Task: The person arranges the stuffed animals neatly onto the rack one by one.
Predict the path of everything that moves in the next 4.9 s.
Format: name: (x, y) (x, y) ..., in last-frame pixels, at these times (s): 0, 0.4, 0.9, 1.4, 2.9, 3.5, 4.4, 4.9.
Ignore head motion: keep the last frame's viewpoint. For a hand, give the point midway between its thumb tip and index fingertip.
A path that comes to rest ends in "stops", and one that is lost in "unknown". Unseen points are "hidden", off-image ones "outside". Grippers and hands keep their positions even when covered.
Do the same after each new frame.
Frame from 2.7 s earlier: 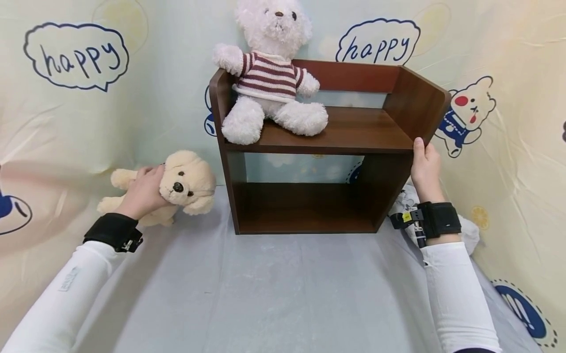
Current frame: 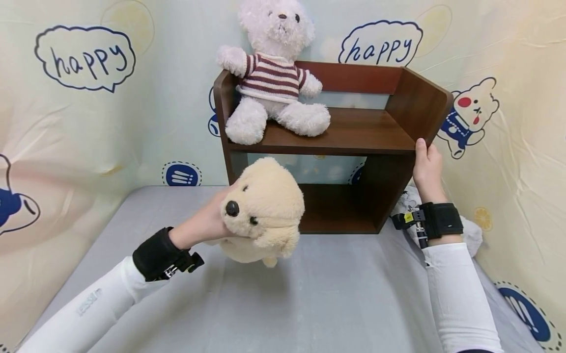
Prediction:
beige plush puppy: (259, 213) (274, 208) (298, 203) (317, 199) (372, 135) (387, 93) (385, 77) (382, 71)
left hand: (249, 206) (263, 203) (282, 199) (300, 185) (342, 126) (359, 81) (361, 58) (365, 63)
right hand: (415, 137) (415, 137) (416, 136) (416, 137) (404, 148) (411, 145) (412, 141) (414, 140)

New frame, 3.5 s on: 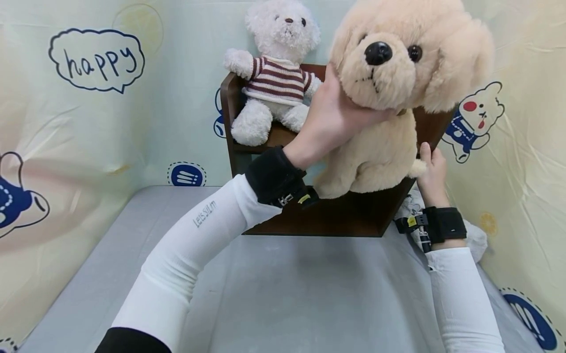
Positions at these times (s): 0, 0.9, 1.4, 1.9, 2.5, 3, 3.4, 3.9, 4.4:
beige plush puppy: (392, 96) (390, 81) (386, 75) (385, 77) (385, 80) (381, 80) stops
left hand: (364, 84) (366, 61) (369, 67) (368, 73) (363, 78) stops

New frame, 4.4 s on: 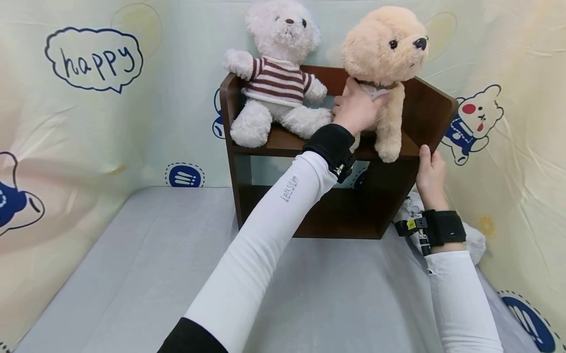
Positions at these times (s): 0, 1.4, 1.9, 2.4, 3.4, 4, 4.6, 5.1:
left hand: (363, 83) (347, 104) (353, 108) (354, 130) (343, 169) (319, 199) (290, 214) (266, 221)

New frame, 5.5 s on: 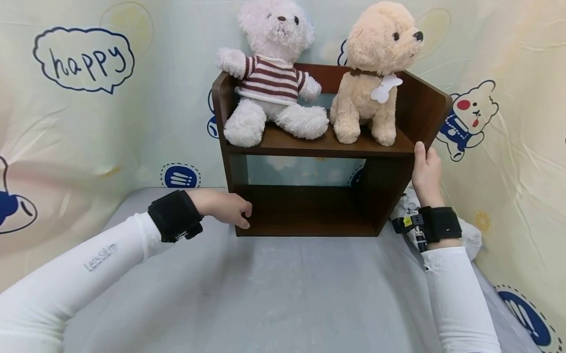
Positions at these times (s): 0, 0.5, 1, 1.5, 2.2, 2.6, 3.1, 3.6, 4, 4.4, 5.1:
left hand: (240, 225) (222, 222) (206, 200) (208, 183) (214, 153) (213, 138) (216, 132) (219, 131) (221, 135) stops

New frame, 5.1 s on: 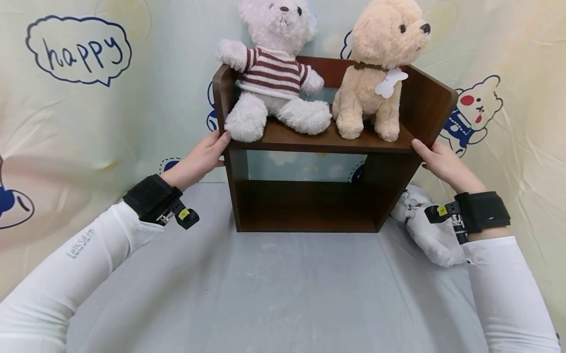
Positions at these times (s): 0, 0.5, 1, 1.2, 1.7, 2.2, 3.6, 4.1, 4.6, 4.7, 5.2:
right hand: (409, 138) (406, 151) (412, 172) (414, 177) (416, 186) (418, 194) (419, 218) (423, 225) (425, 228) (425, 228) (425, 223)

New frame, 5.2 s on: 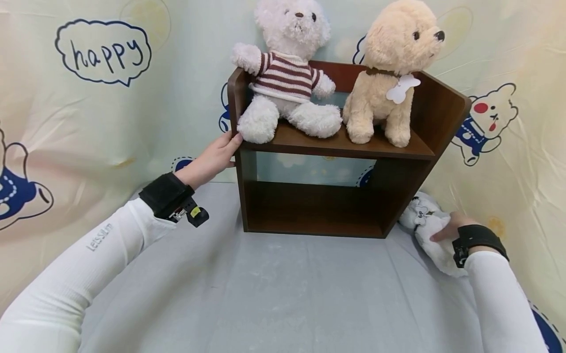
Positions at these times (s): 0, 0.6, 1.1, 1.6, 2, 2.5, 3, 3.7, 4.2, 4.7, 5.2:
grey and white plush husky: (432, 232) (433, 232) (436, 232) (439, 230) (447, 222) (456, 212) (467, 207) (478, 207) (482, 214) (488, 215) (488, 214)
right hand: (434, 231) (436, 229) (442, 228) (443, 227) (450, 222) (462, 216) (472, 215) (479, 221) stops

